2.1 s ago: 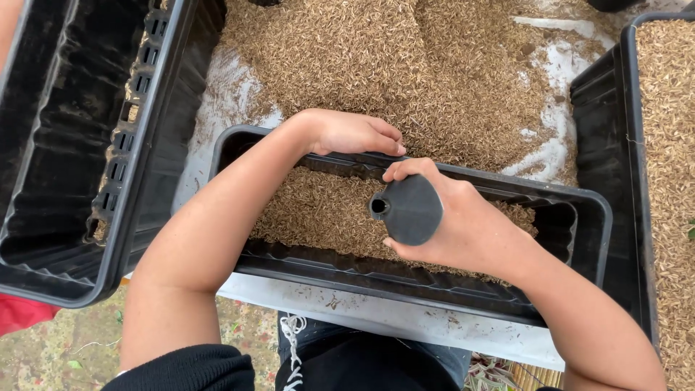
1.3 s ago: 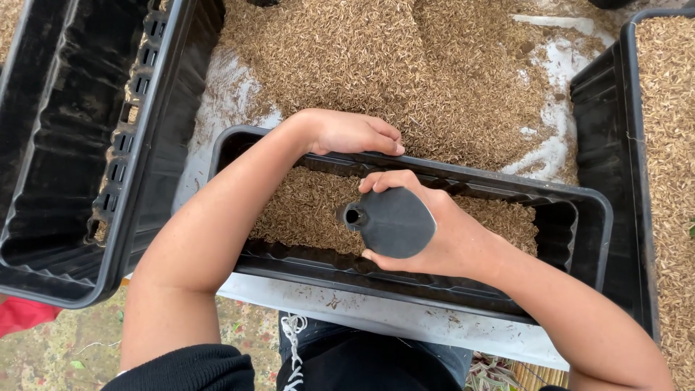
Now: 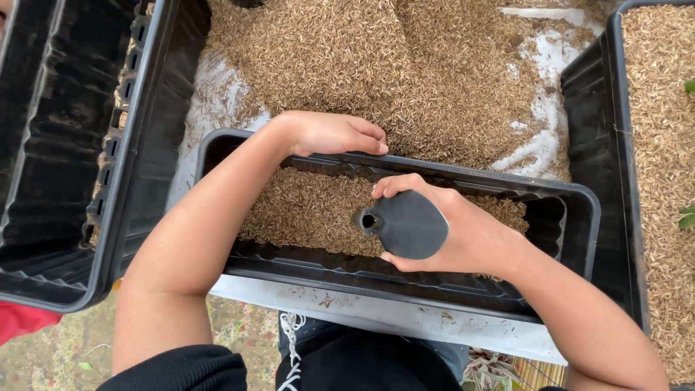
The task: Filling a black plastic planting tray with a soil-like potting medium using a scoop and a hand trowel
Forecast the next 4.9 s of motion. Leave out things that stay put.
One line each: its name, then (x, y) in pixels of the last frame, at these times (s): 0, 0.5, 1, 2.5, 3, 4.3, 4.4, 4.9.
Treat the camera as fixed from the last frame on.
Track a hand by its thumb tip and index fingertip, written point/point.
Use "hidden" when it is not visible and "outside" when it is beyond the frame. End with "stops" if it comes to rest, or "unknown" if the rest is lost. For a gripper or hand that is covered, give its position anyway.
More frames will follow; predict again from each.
black hand trowel: (403, 224) (413, 204) (404, 206) (414, 221) (424, 210) (402, 224) (405, 224) (415, 232)
left hand: (385, 148)/(376, 163) (385, 149)/(375, 163) (381, 148)/(389, 159) (380, 141)/(390, 152) (379, 149)/(388, 158) (379, 146)/(388, 156) (379, 146)/(389, 155) (380, 142)/(389, 148)
right hand: (389, 264)/(379, 197) (394, 243)/(397, 177) (384, 235)/(393, 179) (406, 259)/(394, 191) (408, 248)/(409, 180) (392, 258)/(385, 193) (388, 261)/(386, 196) (407, 273)/(389, 204)

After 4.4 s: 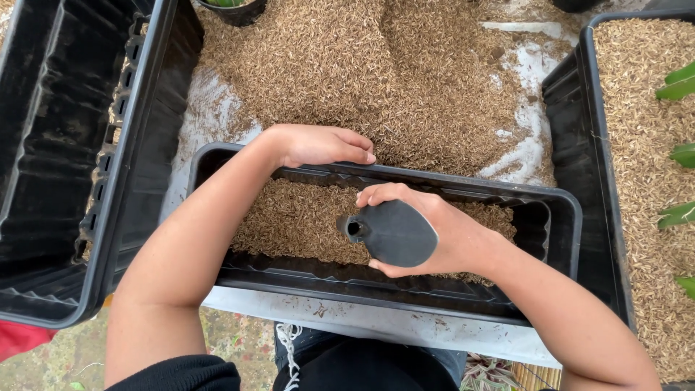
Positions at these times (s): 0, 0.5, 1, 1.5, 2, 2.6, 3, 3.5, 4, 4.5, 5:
black hand trowel: (391, 231) (401, 239) (412, 225) (419, 215) (423, 212) (421, 214) (412, 223) (407, 235) (411, 245) (418, 234) (422, 218)
right hand: (376, 268)/(372, 204) (394, 279)/(375, 212) (402, 263)/(385, 194) (405, 251)/(398, 183) (411, 246)/(402, 181) (409, 247)/(402, 182) (405, 258)/(388, 196) (404, 270)/(379, 208) (410, 282)/(381, 223) (416, 272)/(387, 209) (415, 253)/(398, 188)

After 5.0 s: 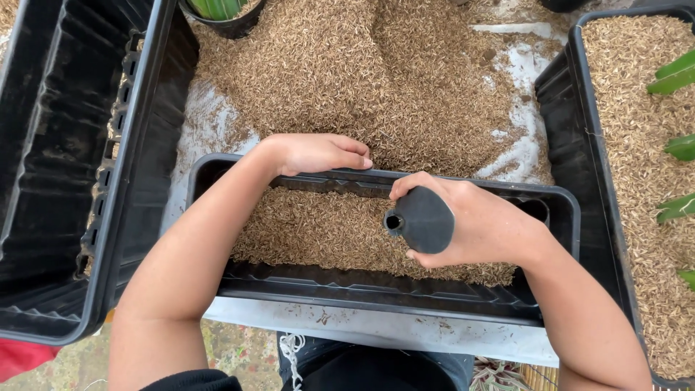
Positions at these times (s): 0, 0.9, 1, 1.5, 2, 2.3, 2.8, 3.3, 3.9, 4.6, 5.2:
black hand trowel: (419, 220) (409, 243) (411, 245) (421, 257) (433, 230) (437, 226) (443, 218) (428, 212) (443, 210) (436, 224) (423, 235)
left hand: (367, 166)/(375, 170) (365, 158)/(376, 165) (365, 158)/(376, 163) (366, 156)/(372, 163) (367, 162)/(375, 168) (367, 162)/(375, 167) (365, 156)/(372, 162) (366, 157)/(373, 162) (365, 160)/(372, 167) (358, 154)/(370, 158) (362, 160)/(374, 163)
right hand: (414, 255)/(394, 192) (408, 280)/(380, 217) (407, 283)/(378, 219) (416, 300)/(393, 230) (422, 267)/(410, 204) (420, 261)/(416, 197) (426, 253)/(426, 192) (428, 212)/(444, 217) (453, 208)/(455, 220) (434, 225)/(446, 231) (421, 235)/(438, 245)

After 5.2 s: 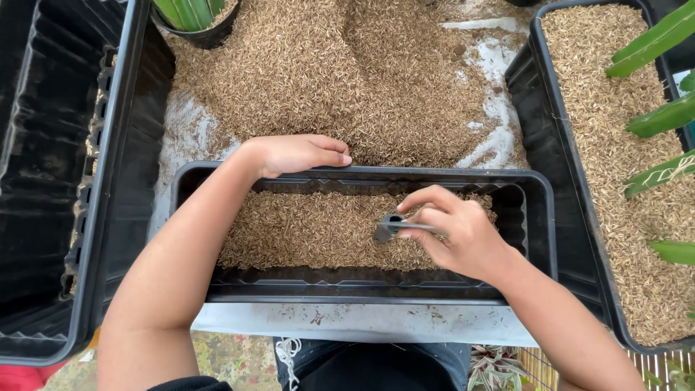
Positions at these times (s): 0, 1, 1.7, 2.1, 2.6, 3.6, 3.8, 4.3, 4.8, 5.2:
black hand trowel: (405, 226) (408, 240) (425, 238) (432, 234) (445, 214) (488, 202) (501, 202) (533, 209) (460, 222) (455, 226)
left hand: (343, 159)/(356, 161) (343, 159)/(353, 160) (342, 159)/(353, 162) (341, 158)/(353, 161) (342, 157)/(353, 160) (350, 159)/(341, 171) (349, 159)/(341, 172) (351, 160)/(339, 171) (345, 156)/(356, 162) (345, 157)/(357, 160)
right hand: (403, 227)/(420, 235) (403, 239)/(422, 247) (425, 238)/(445, 255) (436, 231)/(451, 253) (451, 210)/(468, 233) (490, 202)/(506, 214) (508, 198)/(517, 206) (539, 202)/(546, 214) (472, 218)/(476, 234) (467, 227)/(470, 239)

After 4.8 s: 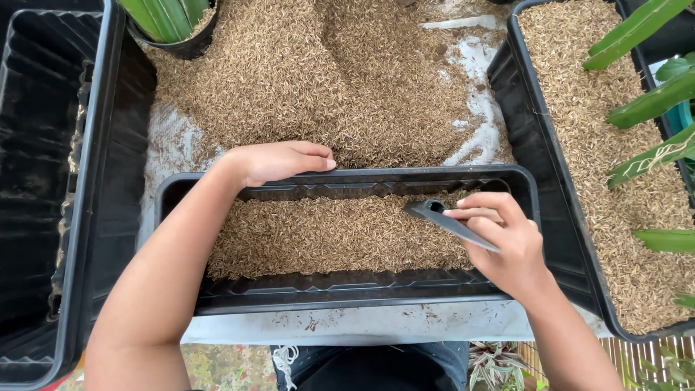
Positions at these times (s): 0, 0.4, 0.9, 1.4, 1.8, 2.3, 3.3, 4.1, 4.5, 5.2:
black hand trowel: (445, 222) (441, 226) (468, 211) (500, 208) (530, 213) (527, 216) (546, 279) (551, 262) (537, 236) (533, 211)
left hand: (329, 161)/(341, 166) (329, 162)/(342, 165) (329, 161)/(342, 162) (333, 164)/(335, 176) (333, 164)/(324, 177) (333, 164)/(332, 178) (330, 164)/(334, 159) (332, 164)/(325, 178) (333, 163)/(329, 177) (333, 164)/(336, 174)
right hand: (456, 217)/(461, 233) (453, 227)/(456, 239) (472, 209)/(484, 227) (503, 210)/(512, 221) (530, 210)/(552, 207) (529, 212)/(546, 206) (547, 274)/(565, 267) (552, 255)/(577, 248) (539, 231)/(553, 222) (535, 204)/(543, 196)

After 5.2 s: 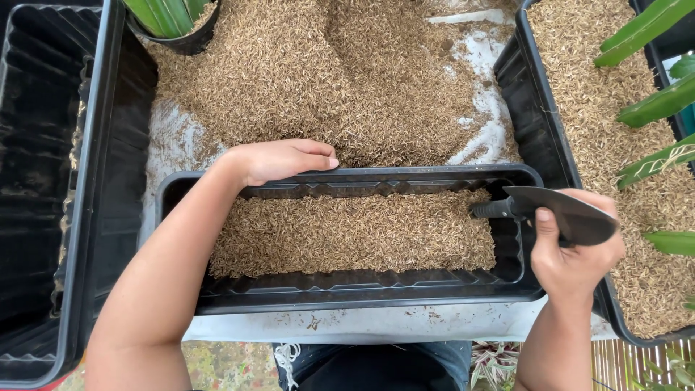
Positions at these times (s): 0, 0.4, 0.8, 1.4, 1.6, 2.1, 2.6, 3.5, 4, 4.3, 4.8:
black hand trowel: (542, 213) (556, 229) (550, 249) (555, 270) (558, 267) (561, 223) (548, 210) (534, 257) (533, 266) (533, 255) (536, 236)
left hand: (337, 163)/(339, 173) (337, 163)/(340, 172) (336, 162)/(342, 168) (335, 162)/(338, 155) (336, 163)/(338, 175) (338, 163)/(337, 176) (337, 163)/(333, 177) (337, 163)/(338, 176) (335, 163)/(334, 177) (336, 163)/(330, 177) (335, 163)/(341, 168)
right hand: (545, 205)/(553, 197) (557, 223)/(568, 213) (550, 242)/(560, 234) (553, 263)/(563, 244) (557, 258)/(571, 239) (565, 212)/(578, 198) (548, 199)/(560, 186) (533, 250)/(534, 248) (531, 259)/(533, 260) (531, 249)/(535, 243) (535, 228)/(539, 213)

